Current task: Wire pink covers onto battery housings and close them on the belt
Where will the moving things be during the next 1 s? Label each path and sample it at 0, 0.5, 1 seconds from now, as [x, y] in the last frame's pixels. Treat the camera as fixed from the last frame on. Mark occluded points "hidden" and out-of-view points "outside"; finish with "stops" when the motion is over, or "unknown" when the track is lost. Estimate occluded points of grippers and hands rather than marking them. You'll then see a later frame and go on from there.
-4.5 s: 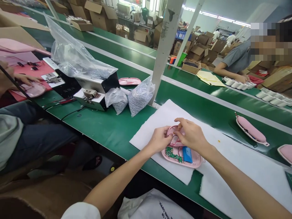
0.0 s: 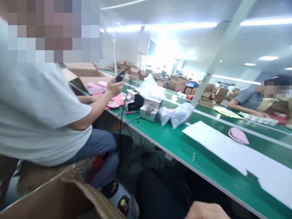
pink battery housing: hidden [237, 133] [209, 123]
pink battery housing: hidden [270, 133] [256, 146]

